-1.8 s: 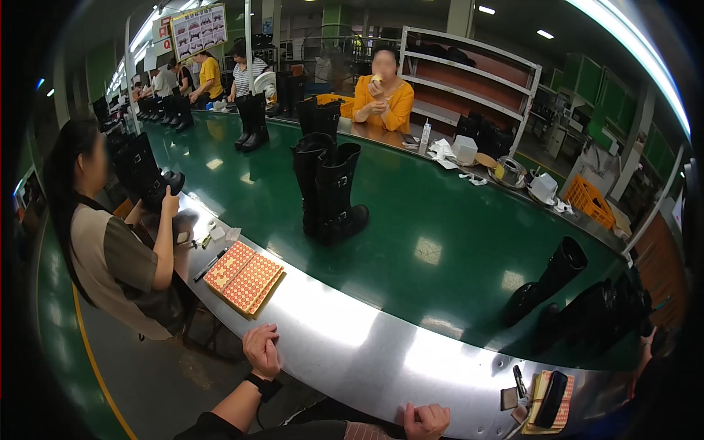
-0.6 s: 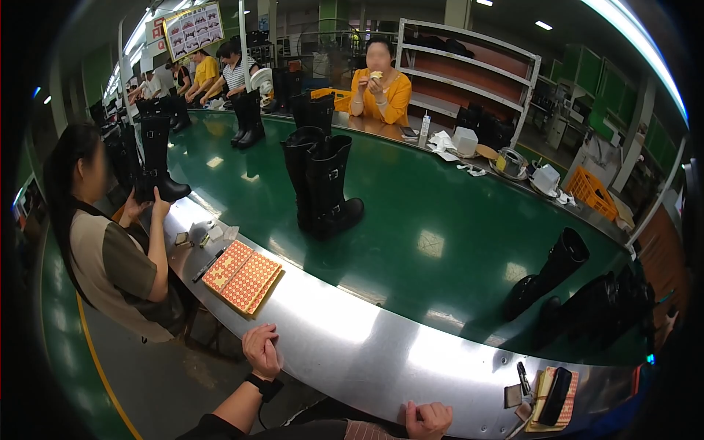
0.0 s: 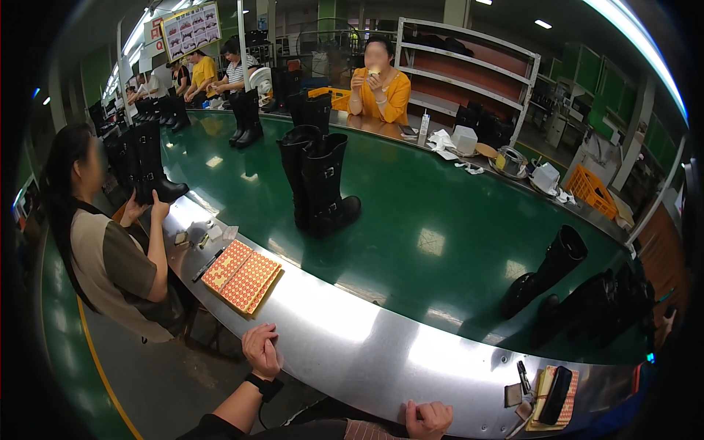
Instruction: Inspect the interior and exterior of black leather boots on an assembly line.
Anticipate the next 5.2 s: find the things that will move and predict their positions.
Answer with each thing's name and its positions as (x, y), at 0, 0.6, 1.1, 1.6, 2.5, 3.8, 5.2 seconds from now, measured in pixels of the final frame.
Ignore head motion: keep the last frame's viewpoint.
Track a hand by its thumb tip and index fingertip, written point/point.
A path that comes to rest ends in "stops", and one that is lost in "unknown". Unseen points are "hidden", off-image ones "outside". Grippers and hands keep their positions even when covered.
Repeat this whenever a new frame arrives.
black quilted leather boot: (546, 272) (546, 272) (546, 272) (546, 272) (546, 272) (546, 272) (486, 353)
black quilted leather boot: (576, 306) (576, 306) (576, 306) (576, 306) (576, 306) (576, 306) (571, 340)
left hand: (270, 342)/(275, 337) (270, 342)/(275, 337) (270, 341)/(274, 336) (270, 342)/(274, 337) (272, 337)/(277, 333) (297, 344)/(296, 330) (378, 385)/(384, 332)
right hand: (410, 404)/(417, 414) (409, 404)/(417, 415) (410, 404)/(417, 415) (411, 405)/(416, 415) (410, 403)/(417, 416) (599, 320)/(621, 291) (507, 377)/(535, 372)

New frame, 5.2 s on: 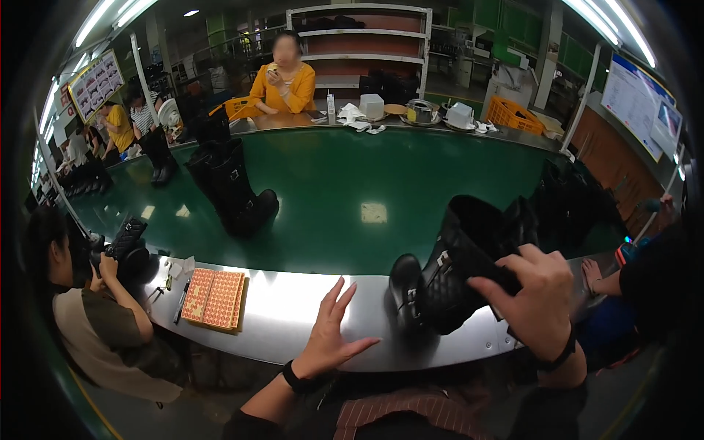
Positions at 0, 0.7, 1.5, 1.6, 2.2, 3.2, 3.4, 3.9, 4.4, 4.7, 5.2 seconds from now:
black quilted leather boot: (449, 269) (411, 295) (332, 289) (345, 290) (365, 348) (340, 288) (341, 285) (363, 286) (305, 280) (314, 272) (314, 272)
black quilted leather boot: (517, 229) (468, 267) (484, 269) (492, 269) (492, 269) (492, 269) (492, 269) (492, 269) (492, 269) (494, 268) (484, 302)
left hand: (373, 340)/(355, 290) (435, 345)/(430, 307) (361, 346)/(330, 286) (357, 343)/(279, 265) (353, 427)/(385, 415) (375, 358)/(363, 334) (369, 346)/(361, 330) (367, 343)/(363, 324) (340, 327)/(326, 310) (329, 340)/(313, 331) (458, 317)/(440, 253)
right hand: (476, 281)/(500, 269) (425, 368)/(436, 298) (516, 277)/(517, 239) (523, 280)/(526, 247) (390, 353)/(386, 311) (376, 336)/(380, 333) (373, 335)/(377, 341) (392, 316)/(384, 334) (509, 301)/(523, 273) (517, 299)/(518, 285) (504, 331)/(514, 326)

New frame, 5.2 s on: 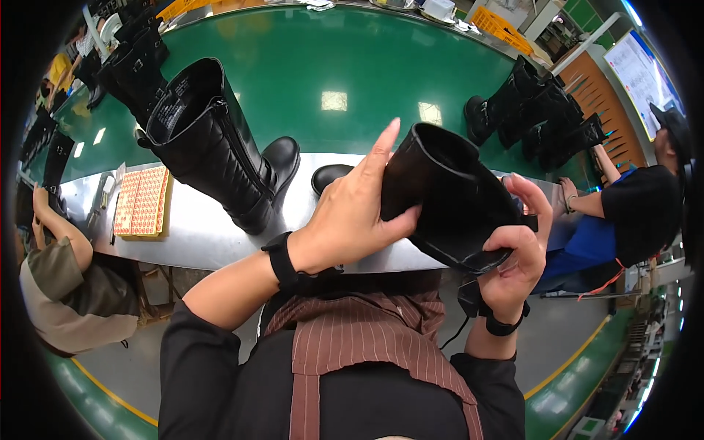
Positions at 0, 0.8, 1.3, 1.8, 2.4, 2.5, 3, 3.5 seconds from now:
black quilted leather boot: (445, 200) (449, 187) (444, 183) (439, 186) (432, 176) (438, 180) (391, 199) (406, 169)
left hand: (408, 216)/(387, 124) (366, 235)/(358, 217) (374, 235)/(360, 249) (367, 230)/(339, 235) (357, 236)/(329, 249) (361, 237)/(329, 248) (350, 217)/(297, 252) (306, 260)/(288, 266)
right hand: (469, 247)/(485, 243) (407, 265)/(435, 213) (381, 251)/(391, 227) (370, 248)/(376, 230) (366, 248)/(371, 232) (371, 245)/(377, 226) (377, 239)/(385, 216) (357, 233)/(367, 210)

